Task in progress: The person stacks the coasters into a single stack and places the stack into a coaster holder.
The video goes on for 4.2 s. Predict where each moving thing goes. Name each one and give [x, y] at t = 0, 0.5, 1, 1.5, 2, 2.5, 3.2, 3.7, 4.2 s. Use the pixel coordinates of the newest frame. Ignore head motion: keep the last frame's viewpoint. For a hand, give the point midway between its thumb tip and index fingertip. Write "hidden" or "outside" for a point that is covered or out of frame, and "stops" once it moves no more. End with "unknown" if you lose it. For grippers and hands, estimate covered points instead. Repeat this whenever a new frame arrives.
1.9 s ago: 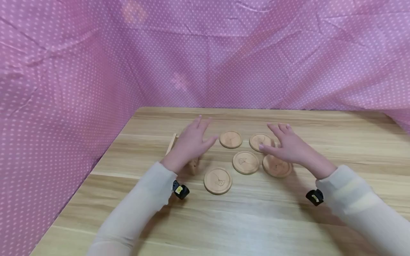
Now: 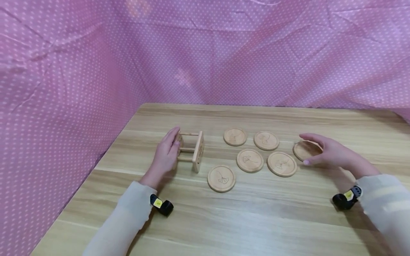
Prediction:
round wooden coaster: [307, 151] [307, 151] [306, 151] [306, 151] [306, 151] [300, 149] [286, 157] [283, 161] [283, 162]
right hand: [298, 148] [298, 150] [299, 151] [299, 151] [299, 151] [294, 148] [279, 157] [276, 162] [275, 163]

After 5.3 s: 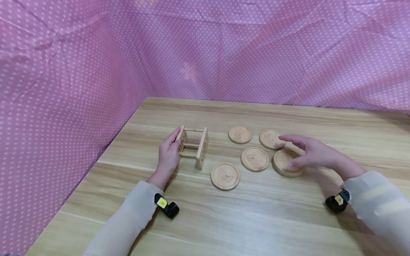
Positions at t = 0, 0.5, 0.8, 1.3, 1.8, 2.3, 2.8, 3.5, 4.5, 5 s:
round wooden coaster: [272, 139] [272, 139] [272, 139] [272, 139] [272, 139] [271, 139] [271, 138] [273, 136] [282, 130] [284, 137]
right hand: [280, 150] [278, 140] [275, 136] [272, 134] [269, 137] [269, 139] [268, 139] [270, 137] [276, 130] [280, 137]

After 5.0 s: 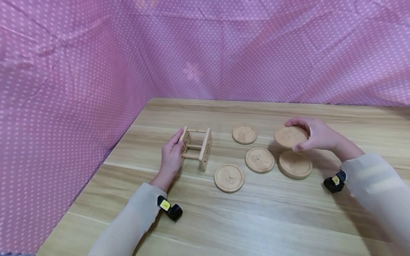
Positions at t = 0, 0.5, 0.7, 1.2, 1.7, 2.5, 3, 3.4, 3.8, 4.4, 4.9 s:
round wooden coaster: [291, 137] [295, 146] [296, 150] [299, 157] stops
right hand: [286, 137] [290, 146] [291, 150] [294, 156] [292, 159] [292, 161] [292, 160] [294, 154] [286, 147] [273, 144] [261, 145]

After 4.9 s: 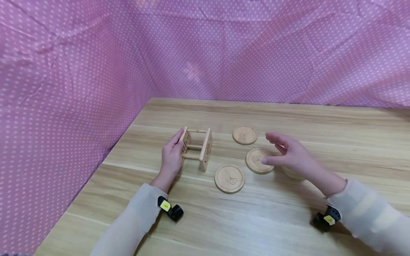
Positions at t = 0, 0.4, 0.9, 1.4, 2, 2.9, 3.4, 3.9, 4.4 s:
right hand: [261, 147] [254, 148] [249, 153] [248, 156] [249, 158] unknown

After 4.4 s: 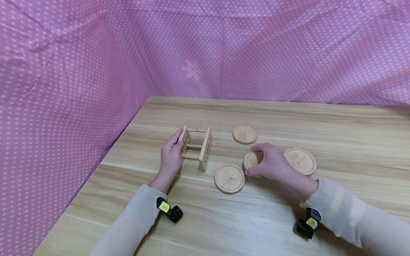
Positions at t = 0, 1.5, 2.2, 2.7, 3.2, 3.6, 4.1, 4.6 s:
round wooden coaster: [259, 162] [286, 154] [298, 157] stops
right hand: [246, 160] [272, 152] [282, 152] [283, 153] [283, 155] [283, 154] [275, 144] [253, 154]

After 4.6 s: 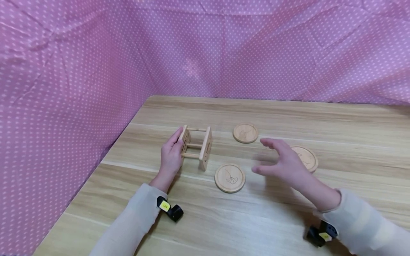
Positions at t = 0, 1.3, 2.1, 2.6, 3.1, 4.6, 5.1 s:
round wooden coaster: [230, 178] [230, 178] [230, 177] [231, 178] [231, 178] [247, 168] [255, 166]
right hand: [254, 153] [224, 174] [224, 178] [224, 177] [226, 177] [241, 168] [248, 165]

